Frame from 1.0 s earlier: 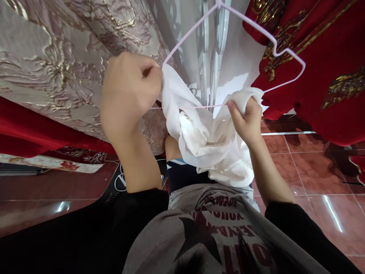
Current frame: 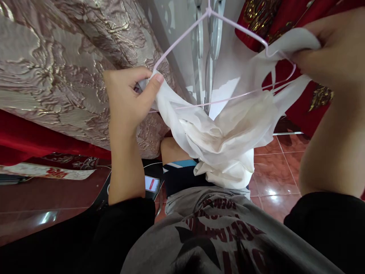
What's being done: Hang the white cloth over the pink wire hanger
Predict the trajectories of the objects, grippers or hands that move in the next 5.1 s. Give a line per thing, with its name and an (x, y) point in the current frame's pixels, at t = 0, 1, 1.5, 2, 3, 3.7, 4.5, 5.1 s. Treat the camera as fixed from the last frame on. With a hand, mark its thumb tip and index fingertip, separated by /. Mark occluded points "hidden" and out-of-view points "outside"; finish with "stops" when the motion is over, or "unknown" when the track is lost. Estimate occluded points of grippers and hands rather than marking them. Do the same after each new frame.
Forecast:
white cloth: (224, 141) (206, 141) (206, 144) (206, 143) (203, 141) (216, 142) (218, 145) (215, 145)
pink wire hanger: (212, 103) (212, 109) (210, 113) (210, 110) (209, 110) (205, 109) (206, 111) (214, 108)
left hand: (162, 80)/(157, 90) (163, 123)/(155, 120) (174, 122)/(179, 128) (177, 122)/(173, 119) (128, 95)/(108, 68) (166, 107)/(173, 115) (165, 108)/(172, 117) (174, 108)/(180, 115)
right hand: (297, 62)/(282, 66) (210, 113)/(203, 112) (209, 116)/(202, 115) (208, 113)/(201, 113) (208, 112)/(203, 113) (251, 108)/(255, 99) (330, 40)/(301, 58) (251, 93)/(232, 95)

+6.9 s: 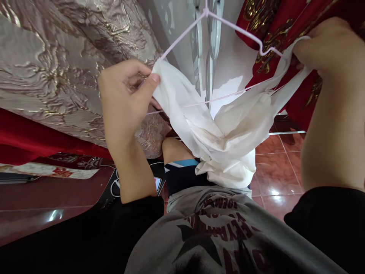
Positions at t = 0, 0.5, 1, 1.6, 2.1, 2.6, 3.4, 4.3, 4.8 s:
white cloth: (224, 139) (223, 136) (213, 135) (208, 142) (206, 149) (209, 148) (210, 143) (214, 140) (221, 140)
pink wire hanger: (212, 100) (214, 100) (209, 95) (207, 107) (213, 108) (213, 108) (214, 108) (203, 108) (208, 108)
left hand: (161, 71)/(157, 82) (163, 73)/(158, 83) (157, 77)/(156, 80) (182, 117)/(167, 110) (172, 118)/(159, 115) (179, 113)/(175, 111) (127, 111)/(122, 101) (156, 106)/(168, 110) (160, 107)/(170, 112)

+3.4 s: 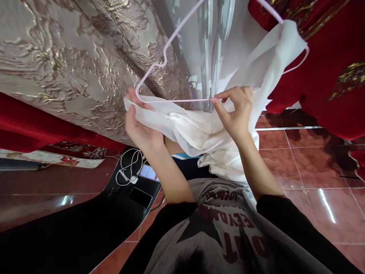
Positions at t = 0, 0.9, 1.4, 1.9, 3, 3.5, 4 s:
white cloth: (216, 135) (220, 132) (227, 132) (229, 129) (228, 134) stops
pink wire hanger: (221, 98) (210, 97) (215, 97) (212, 98) (222, 96) stops
left hand: (129, 98)/(123, 87) (159, 94)/(172, 99) (164, 96)/(174, 101) (162, 96)/(174, 101) (172, 95)/(181, 102) stops
right hand: (212, 98)/(216, 102) (266, 74)/(285, 79) (300, 35)/(298, 47) unknown

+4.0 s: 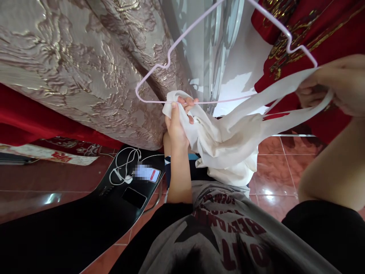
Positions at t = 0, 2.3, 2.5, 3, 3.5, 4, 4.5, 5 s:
white cloth: (229, 137) (229, 132) (224, 135) (220, 136) (217, 139) (215, 136) (212, 142) (215, 142)
pink wire hanger: (224, 100) (222, 94) (220, 96) (216, 90) (215, 103) (214, 104) (218, 102) (207, 103)
left hand: (174, 98)/(183, 104) (170, 62)/(152, 83) (169, 58)/(154, 80) (171, 66)/(160, 63) (198, 109)/(184, 104) (179, 101)/(180, 102) (134, 102)/(133, 93) (176, 100)/(188, 104)

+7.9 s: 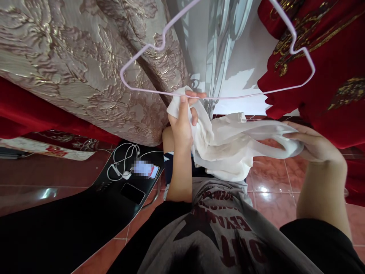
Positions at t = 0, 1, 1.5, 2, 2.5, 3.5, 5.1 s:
white cloth: (228, 143) (232, 142) (233, 138) (235, 140) (235, 139) (235, 132) (222, 131)
pink wire hanger: (217, 98) (220, 98) (220, 98) (221, 99) (222, 99) (220, 99) (223, 92)
right hand: (283, 134)/(278, 129) (273, 118)/(273, 118) (304, 92)/(308, 82) (304, 95)/(315, 81) (305, 99)/(307, 95) (285, 58)/(289, 20) (301, 39)/(285, 54)

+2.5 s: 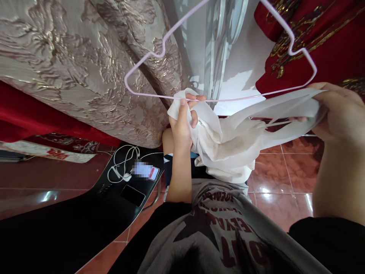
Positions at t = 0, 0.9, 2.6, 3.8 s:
white cloth: (234, 140) (233, 133) (221, 132) (225, 134)
pink wire hanger: (220, 100) (218, 101) (221, 94) (233, 95)
right hand: (302, 100)/(304, 96) (281, 60)/(284, 23) (296, 42)/(281, 56) (222, 97)/(223, 102)

